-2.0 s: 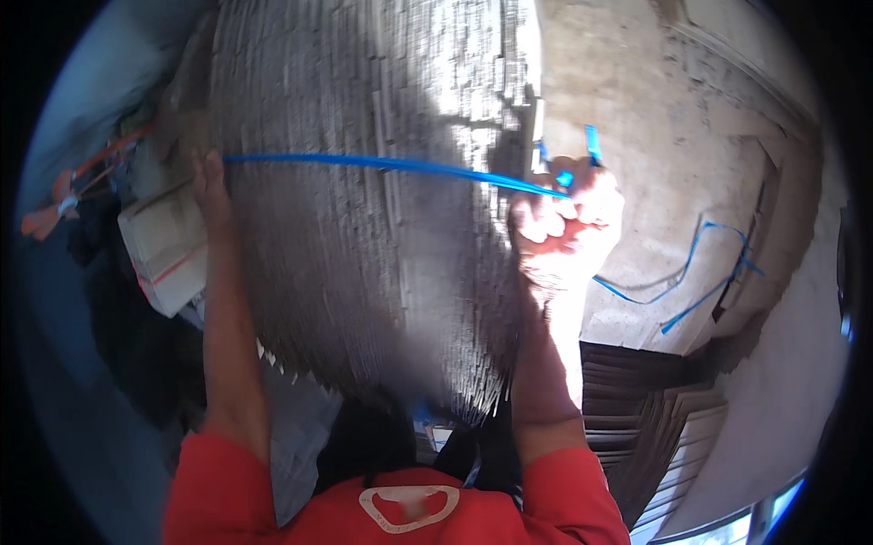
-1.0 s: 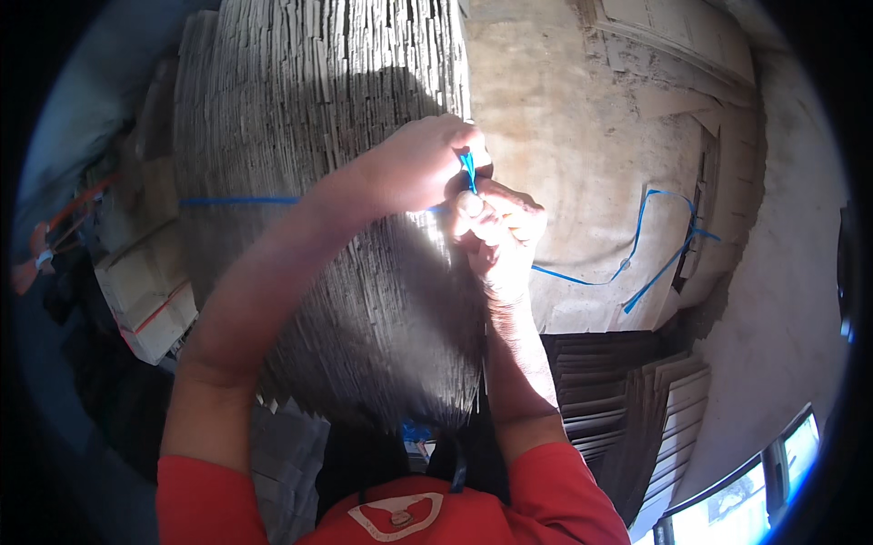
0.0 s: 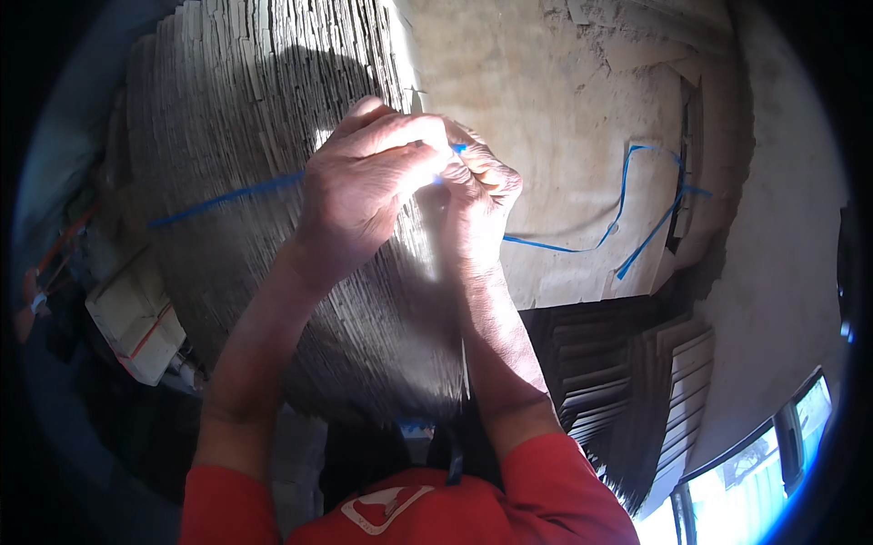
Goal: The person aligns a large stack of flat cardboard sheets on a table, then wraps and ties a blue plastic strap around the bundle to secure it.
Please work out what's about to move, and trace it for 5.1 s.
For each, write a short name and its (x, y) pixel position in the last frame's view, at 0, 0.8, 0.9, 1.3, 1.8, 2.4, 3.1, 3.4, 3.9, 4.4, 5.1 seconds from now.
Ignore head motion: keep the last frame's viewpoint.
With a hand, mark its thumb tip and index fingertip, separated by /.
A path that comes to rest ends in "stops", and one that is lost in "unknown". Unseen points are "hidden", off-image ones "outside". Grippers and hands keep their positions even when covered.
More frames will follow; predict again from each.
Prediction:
blue plastic strap: (280, 183) (360, 150) (358, 143) (399, 141) (269, 196) (277, 189) (270, 195) (260, 203) (270, 199) (273, 191) (265, 206)
left hand: (426, 162)/(436, 152) (335, 159)/(335, 165) (333, 157)/(336, 164) (381, 157)/(371, 148) (412, 146)/(380, 144) (415, 144)/(374, 159) (396, 125)/(389, 137) (338, 105)/(398, 136) (566, 150)/(535, 121) (371, 290)/(304, 219) (344, 99)/(258, 42)
right hand: (436, 143)/(429, 133) (413, 161)/(413, 145) (426, 154)/(425, 139) (456, 126)/(442, 127) (493, 103)/(480, 106) (569, 143)/(556, 145) (455, 118)/(437, 134) (398, 192)/(387, 146) (418, 179)/(405, 157) (405, 159)/(391, 157) (406, 191)/(399, 176)

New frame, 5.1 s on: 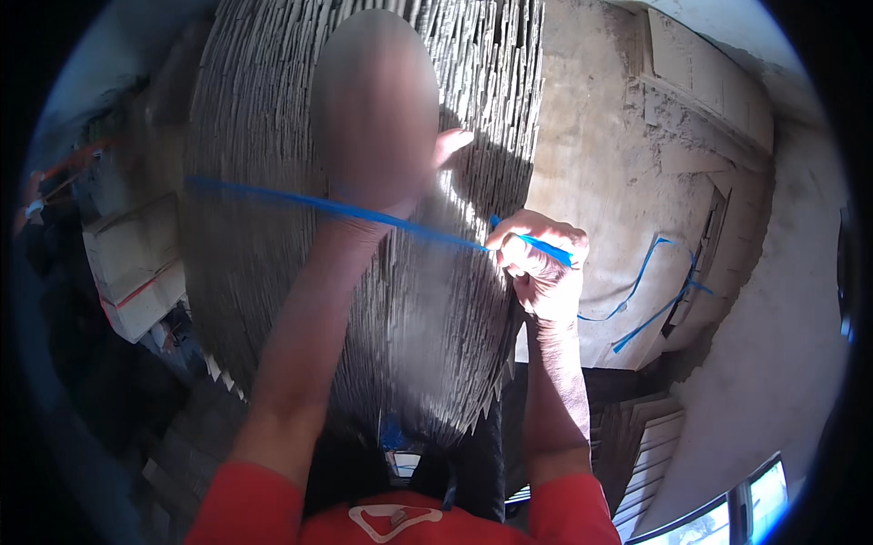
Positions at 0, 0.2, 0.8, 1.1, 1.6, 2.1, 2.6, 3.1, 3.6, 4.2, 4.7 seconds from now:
blue plastic strap: (366, 214) (369, 214) (370, 202) (337, 224) (395, 220) (377, 226) (397, 225) (400, 220) (376, 203) (432, 222) (354, 200)
left hand: (465, 139)/(404, 45) (466, 137)/(411, 45) (428, 274)/(429, 237) (467, 244)/(469, 232) (518, 231)/(533, 205) (497, 221)/(499, 221) (507, 219)/(516, 217) (514, 233)/(522, 226) (522, 224)/(534, 218) (480, 217)/(492, 210) (471, 228)/(461, 236)
right hand: (510, 248)/(507, 233) (511, 242)/(506, 229) (514, 230)/(505, 218) (542, 235)/(499, 186) (530, 220)/(554, 145) (557, 229)/(572, 198) (562, 224)/(550, 214) (545, 209)/(535, 204) (505, 241)/(498, 228) (499, 236)/(498, 222) (513, 235)/(522, 239)

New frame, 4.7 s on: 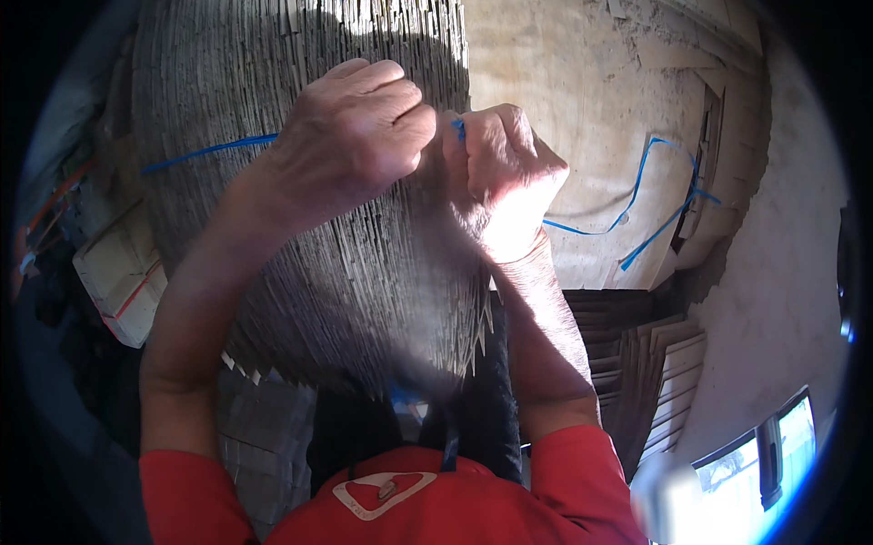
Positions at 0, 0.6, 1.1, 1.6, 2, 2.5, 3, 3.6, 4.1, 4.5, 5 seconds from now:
blue plastic strap: (262, 139) (287, 134) (450, 124) (407, 126) (407, 123) (420, 120) (424, 108) (420, 86) (374, 108) (253, 128) (252, 133)
left hand: (402, 136)/(386, 145) (451, 116)/(461, 123) (422, 115)/(405, 133) (389, 121)/(365, 141) (387, 126)/(364, 143) (402, 82)/(391, 103) (419, 62)/(429, 78) (388, 84)/(373, 112) (342, 124)/(335, 137) (367, 114)/(341, 127) (358, 125)/(351, 136)
right hand: (458, 136)/(467, 136) (477, 104)/(461, 119) (488, 99)/(463, 106) (476, 135)/(464, 109) (497, 86)/(477, 126) (507, 75)/(485, 101) (484, 32)/(461, 68) (467, 42)/(448, 72) (454, 77)/(439, 58) (466, 51)/(464, 102) (429, 61)/(471, 97)

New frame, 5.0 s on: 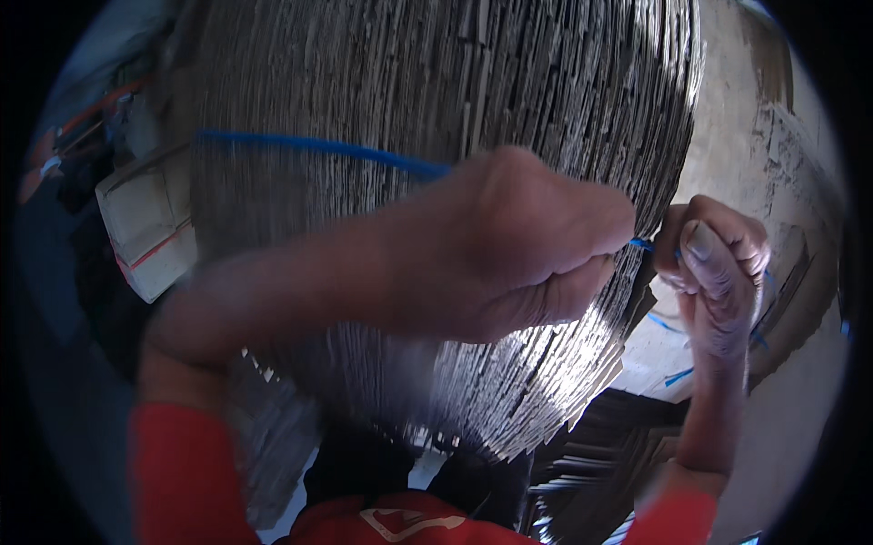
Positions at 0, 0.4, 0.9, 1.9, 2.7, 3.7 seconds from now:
blue plastic strap: (402, 162) (591, 206) (592, 208) (345, 146) (427, 154) (615, 205)
left hand: (589, 263)/(567, 265) (572, 224)/(516, 225) (568, 219)/(515, 215) (714, 205)/(716, 194) (653, 262)/(631, 252) (606, 154)/(615, 157)
right hand: (694, 226)/(687, 268) (707, 180)/(681, 234) (697, 250)/(688, 251) (644, 210)/(648, 188) (658, 227)/(650, 209) (636, 202)/(647, 205)

